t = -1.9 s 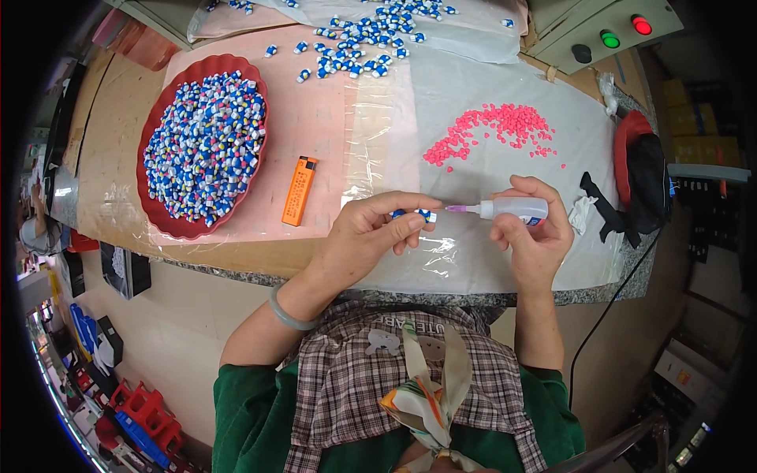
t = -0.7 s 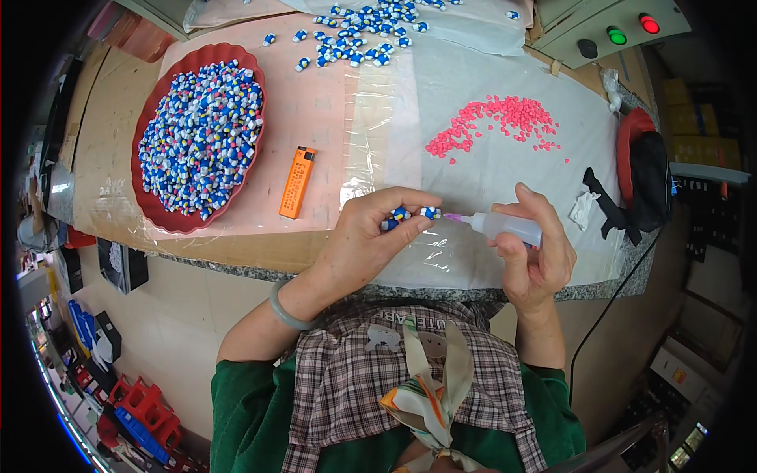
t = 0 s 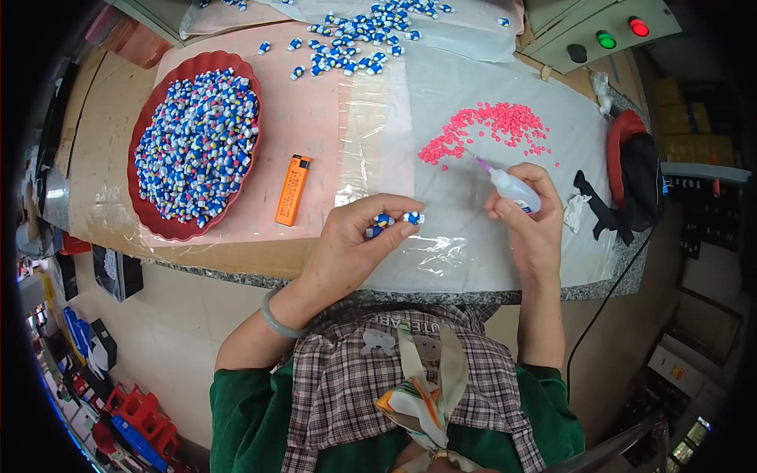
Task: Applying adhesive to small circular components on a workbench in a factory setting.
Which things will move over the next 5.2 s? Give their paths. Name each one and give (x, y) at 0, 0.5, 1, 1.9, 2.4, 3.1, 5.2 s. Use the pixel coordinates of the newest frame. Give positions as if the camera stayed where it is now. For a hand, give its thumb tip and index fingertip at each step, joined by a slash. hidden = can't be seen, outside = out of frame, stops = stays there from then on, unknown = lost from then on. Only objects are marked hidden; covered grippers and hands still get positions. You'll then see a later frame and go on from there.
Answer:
glue bottle with purple nozzle: (513, 190) (467, 173) (463, 176) (468, 214) (459, 211) (484, 204) (501, 226)
small blue and white piece: hidden hidden hidden hidden hidden (362, 63) (422, 214)
left hand: (409, 229)/(417, 209) (407, 234)/(412, 215) (406, 233)/(412, 214) (413, 234)/(422, 212) (412, 228)/(421, 208) (383, 60)/(368, 57) (414, 223)/(422, 205)
right hand: (501, 197)/(510, 174) (462, 176)/(457, 157) (464, 183)/(457, 162) (431, 226)/(444, 216) (423, 221)/(437, 207) (451, 205)/(458, 203) (499, 233)/(522, 179)

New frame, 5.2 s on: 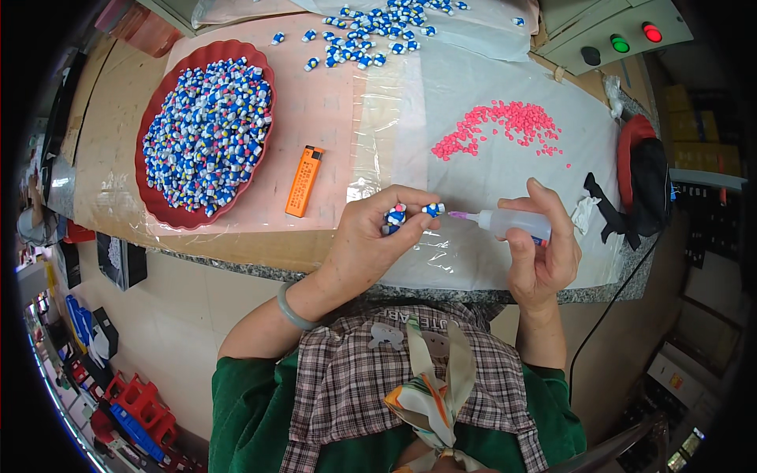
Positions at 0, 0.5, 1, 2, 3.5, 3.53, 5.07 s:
glue bottle with purple nozzle: (513, 223) (508, 228) (531, 214) (494, 162) (480, 212) (479, 212) (507, 199)
handful of blue and white pieces: (395, 218) (395, 219) (392, 215) (393, 219) (411, 230) (411, 230) hidden
left hand: (425, 218)/(433, 201) (425, 222)/(433, 204) (424, 217)/(432, 199) (422, 222)/(430, 207) (430, 228)/(439, 208) (430, 228)/(440, 208) (373, 70)/(381, 59)
right hand: (511, 231)/(535, 178) (494, 234)/(524, 184) (525, 214)/(538, 182) (481, 160)/(485, 147) (447, 221)/(458, 211) (447, 221)/(458, 211) (481, 201)/(486, 199)

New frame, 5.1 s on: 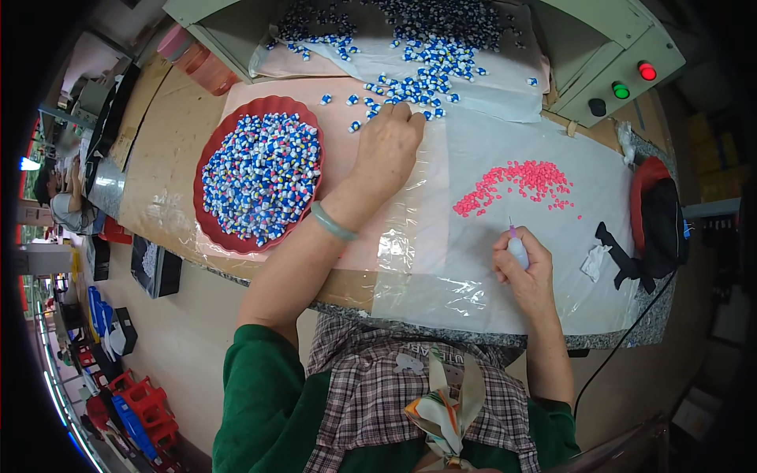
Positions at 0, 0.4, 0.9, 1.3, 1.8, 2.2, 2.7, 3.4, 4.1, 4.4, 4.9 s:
glue bottle with purple nozzle: (517, 250) (518, 244) (529, 253) (519, 264) (514, 269) (513, 270) (525, 232) (507, 215) (501, 259) (494, 261) (496, 267)
small blue and white piece: hidden (443, 226) (450, 252) (454, 258) (455, 258) (454, 259) (442, 262) (443, 263) (453, 264) stops
left hand: (406, 134)/(414, 125) (440, 230)/(447, 218) (446, 258)/(452, 243) (448, 263)/(454, 247) (448, 264)/(455, 248) (447, 264)/(454, 249) (437, 268)/(442, 251) (437, 272)/(444, 254) (445, 270)/(452, 255) (445, 272)/(454, 259) (449, 273)/(456, 261)
right hand: (494, 252)/(499, 250) (518, 244)/(520, 228) (535, 251)/(538, 224) (524, 265)/(534, 231) (509, 271)/(527, 236) (503, 274)/(526, 239) (508, 236)/(519, 220) (492, 217)/(495, 209) (472, 264)/(480, 257) (462, 267)/(472, 258) (464, 267)/(476, 254)

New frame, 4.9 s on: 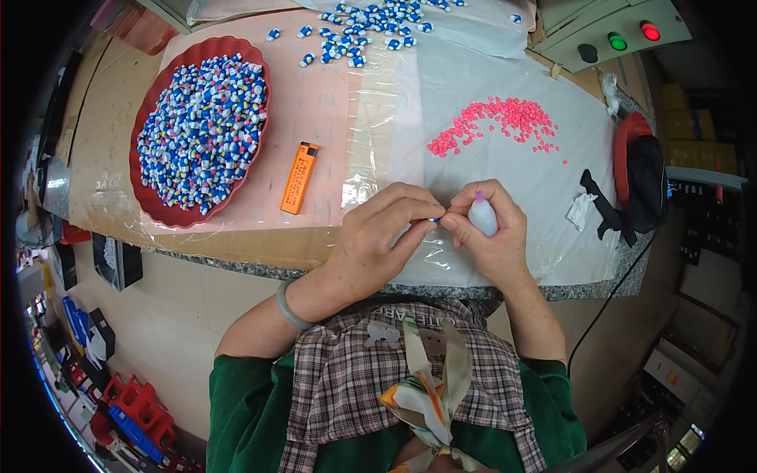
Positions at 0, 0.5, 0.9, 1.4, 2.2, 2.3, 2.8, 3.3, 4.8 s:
glue bottle with purple nozzle: (481, 215) (488, 208) (484, 200) (495, 194) (511, 191) (515, 190) (514, 217) (509, 222) (480, 150)
handful of blue and white pieces: hidden hidden hidden hidden hidden (385, 205) (392, 219) (393, 219) (386, 220)
small blue and white piece: hidden hidden hidden (359, 61) (421, 180) (424, 190) (430, 204) (430, 206) (422, 208)
left hand: (427, 224)/(436, 211) (434, 234)/(439, 219) (427, 223)/(438, 198) (365, 65)/(359, 51) (419, 188)/(427, 170) (424, 202)/(432, 180) (427, 218)/(433, 196) (426, 220)/(434, 198) (416, 219)/(426, 201)
right hand: (444, 216)/(457, 201) (447, 223)/(463, 196) (451, 212)/(458, 188) (469, 195)/(469, 191) (504, 191)/(505, 171) (511, 188)/(514, 166) (517, 216)/(529, 176) (503, 223)/(522, 184) (474, 148)/(475, 133)

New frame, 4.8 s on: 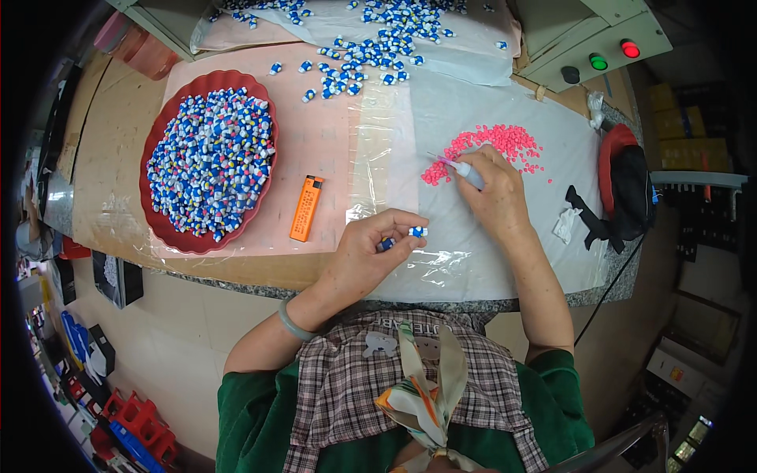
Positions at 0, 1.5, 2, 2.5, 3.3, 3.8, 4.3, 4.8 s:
glue bottle with purple nozzle: (470, 175) (464, 213) (486, 204) (480, 209) (495, 209) (519, 221) (512, 230) (502, 234)
handful of blue and white pieces: (386, 244) hidden hidden hidden (387, 205) (390, 224) stops
small blue and white piece: (418, 232) (427, 219) hidden hidden hidden hidden hidden hidden
small blue and white piece: hidden hidden hidden hidden (415, 189) (430, 218) stops
left hand: (413, 242)/(421, 225) (422, 225)/(430, 209) (412, 135)/(416, 138) (400, 87)/(392, 81) (405, 179)/(420, 178) (425, 223)/(432, 212) (426, 226)/(429, 211) (426, 230)/(428, 214)
right hand: (464, 174)/(465, 160) (432, 219)/(435, 216) (460, 206)/(462, 202) (454, 212)/(456, 208) (490, 210)/(488, 190) (525, 216)/(527, 182) (515, 232)/(525, 189) (498, 235)/(515, 195)

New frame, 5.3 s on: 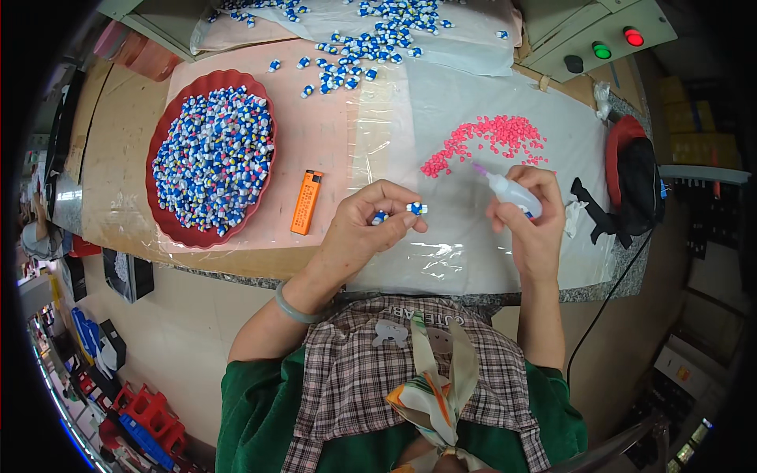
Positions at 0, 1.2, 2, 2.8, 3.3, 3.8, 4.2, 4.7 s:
glue bottle with purple nozzle: (515, 195) (467, 183) (462, 213) (457, 205) (479, 201) stops
handful of blue and white pieces: (378, 218) (372, 227) (380, 227) (381, 225) (225, 161) hidden hidden hidden
small blue and white piece: (416, 208) (409, 220) (417, 216) (414, 215) (236, 143) hidden hidden hidden
loose pile of blue and white pieces: (369, 45) (369, 45) (369, 45) (369, 45) (369, 45) (369, 45) (377, 36) (384, 31)
left hand: (413, 218)/(418, 204) (406, 229)/(411, 214) (413, 226)/(416, 210) (411, 223)/(415, 208) (242, 151)/(248, 134) (215, 133)/(215, 105) (359, 83)/(341, 44) (376, 72)/(362, 51)
right hand: (502, 201)/(515, 175) (459, 185)/(460, 170) (435, 221)/(443, 209) (426, 215)/(438, 195) (454, 205)/(459, 203) stops

